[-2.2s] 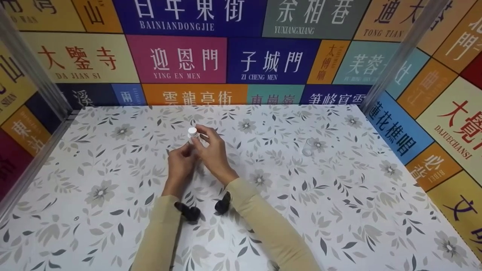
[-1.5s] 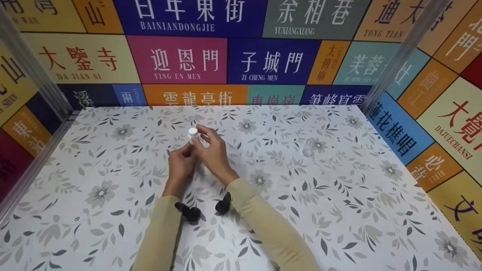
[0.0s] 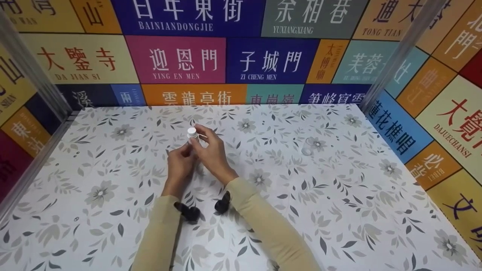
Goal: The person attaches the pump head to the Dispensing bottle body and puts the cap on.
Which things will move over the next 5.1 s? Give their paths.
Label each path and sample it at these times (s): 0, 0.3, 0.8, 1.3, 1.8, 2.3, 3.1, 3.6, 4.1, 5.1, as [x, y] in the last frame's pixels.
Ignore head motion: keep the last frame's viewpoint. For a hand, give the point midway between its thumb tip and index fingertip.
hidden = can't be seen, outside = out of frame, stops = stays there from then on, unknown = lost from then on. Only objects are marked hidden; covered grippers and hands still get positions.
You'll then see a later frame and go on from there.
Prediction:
right hand: [198, 129] [199, 127] [198, 128] [198, 129] [198, 129] [198, 130] [197, 130] [197, 131] [196, 131] [227, 131]

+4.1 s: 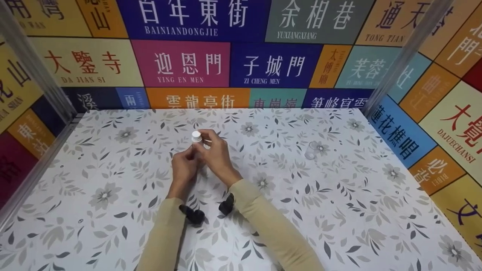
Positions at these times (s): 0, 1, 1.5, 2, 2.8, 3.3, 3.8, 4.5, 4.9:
right hand: [201, 135] [231, 135] [250, 133] [265, 139] [285, 148] [301, 146] [314, 145] [319, 143] [319, 145]

